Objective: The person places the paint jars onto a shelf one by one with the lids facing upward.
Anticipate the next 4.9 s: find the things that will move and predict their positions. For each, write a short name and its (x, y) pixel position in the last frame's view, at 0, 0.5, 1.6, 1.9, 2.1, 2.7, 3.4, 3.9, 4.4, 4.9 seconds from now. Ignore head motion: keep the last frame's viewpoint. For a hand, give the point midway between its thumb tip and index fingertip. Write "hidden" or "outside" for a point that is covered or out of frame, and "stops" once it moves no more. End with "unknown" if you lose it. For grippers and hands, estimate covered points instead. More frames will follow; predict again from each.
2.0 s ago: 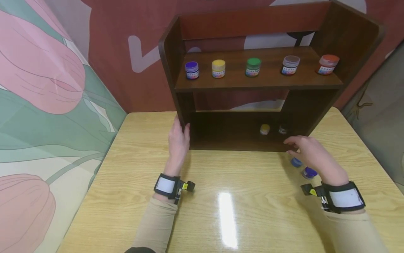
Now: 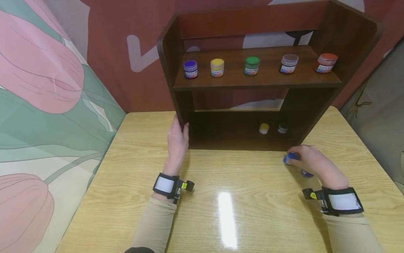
small paint jar with blue lid: (290, 159) (290, 159) (291, 158) (290, 157) (290, 156) (284, 152) (276, 146) (269, 142) (260, 137) (252, 134)
right hand: (289, 158) (289, 157) (290, 158) (289, 157) (288, 156) (285, 152) (276, 145) (268, 140) (259, 136) (253, 133)

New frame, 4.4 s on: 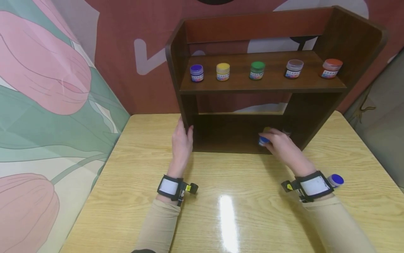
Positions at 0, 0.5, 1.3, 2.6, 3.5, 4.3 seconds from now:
small paint jar with blue lid: (264, 141) (256, 137) (252, 135) (246, 132) stops
right hand: (263, 139) (257, 136) (253, 134) (246, 131) stops

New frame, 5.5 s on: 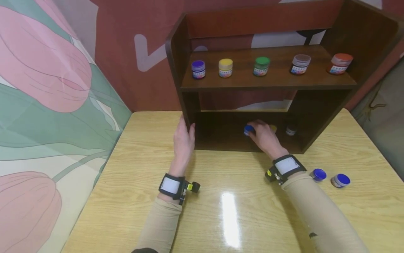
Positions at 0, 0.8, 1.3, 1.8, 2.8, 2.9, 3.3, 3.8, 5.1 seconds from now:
small paint jar with indigo lid: (318, 175) (318, 175) (318, 175) (318, 175) (317, 171) (318, 171) (313, 163) (307, 160) (302, 161)
right hand: (251, 129) (261, 133) (279, 145) (299, 157) (317, 174) (318, 172) (313, 163) (306, 162) (299, 161)

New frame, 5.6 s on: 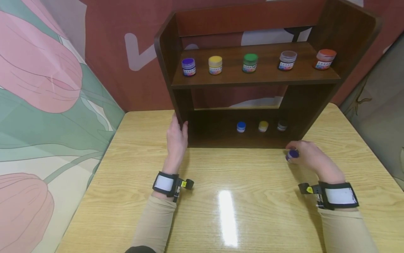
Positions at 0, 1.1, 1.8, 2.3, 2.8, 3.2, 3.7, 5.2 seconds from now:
small paint jar with indigo lid: (292, 155) (291, 154) (289, 149) (286, 145) (285, 144) (285, 144) (280, 143) (258, 137)
right hand: (290, 155) (292, 154) (288, 147) (285, 144) (285, 143) (284, 143) (280, 141) (259, 136)

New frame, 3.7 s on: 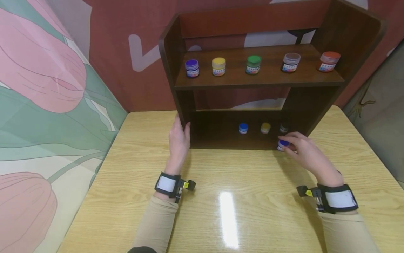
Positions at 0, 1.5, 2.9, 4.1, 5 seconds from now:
small paint jar with indigo lid: (283, 145) (261, 139) (244, 134) (232, 135) (226, 131)
right hand: (283, 143) (261, 137) (243, 134) (233, 134) (226, 130)

